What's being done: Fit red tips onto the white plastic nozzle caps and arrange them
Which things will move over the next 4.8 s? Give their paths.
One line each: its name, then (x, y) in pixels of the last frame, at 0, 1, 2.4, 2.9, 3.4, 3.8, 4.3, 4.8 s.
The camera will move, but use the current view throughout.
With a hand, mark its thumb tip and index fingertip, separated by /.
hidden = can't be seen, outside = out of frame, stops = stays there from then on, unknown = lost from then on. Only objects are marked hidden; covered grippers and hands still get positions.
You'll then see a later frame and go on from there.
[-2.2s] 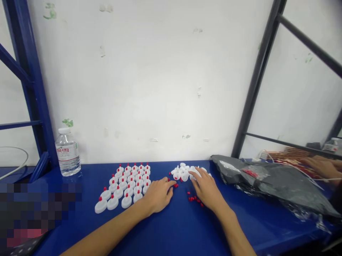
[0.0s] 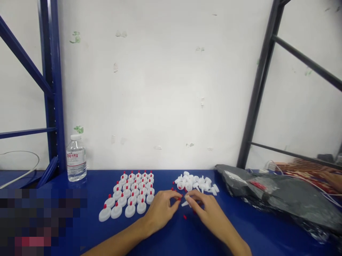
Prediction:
white plastic nozzle cap: (188, 201) (186, 196) (188, 199) (182, 205) (173, 205) (166, 205) (158, 204) (158, 204)
small red tip: hidden (179, 199) hidden hidden hidden hidden (158, 197) (158, 197)
left hand: (179, 201)/(184, 199) (181, 200)/(187, 199) (181, 202)/(189, 200) (178, 203)/(181, 206) (159, 207)/(163, 202) (166, 200)/(167, 198) (186, 221)/(189, 220) (188, 225)/(187, 225)
right hand: (188, 196)/(184, 200) (188, 193)/(184, 193) (188, 193)/(186, 201) (196, 187)/(192, 187) (198, 186)/(192, 189) (203, 185)/(199, 186) (191, 201)/(187, 189) (213, 195)/(208, 187)

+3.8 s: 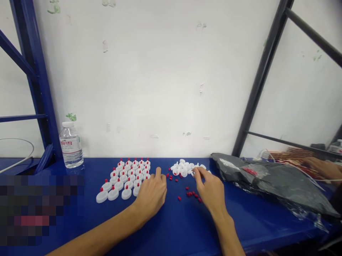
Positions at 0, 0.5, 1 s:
white plastic nozzle cap: (160, 189) (152, 188) (152, 188)
left hand: (160, 185)/(161, 183) (179, 203)/(181, 202) (180, 206)/(179, 206)
right hand: (196, 171)/(192, 172) (184, 185)/(182, 175) (206, 181)/(202, 173)

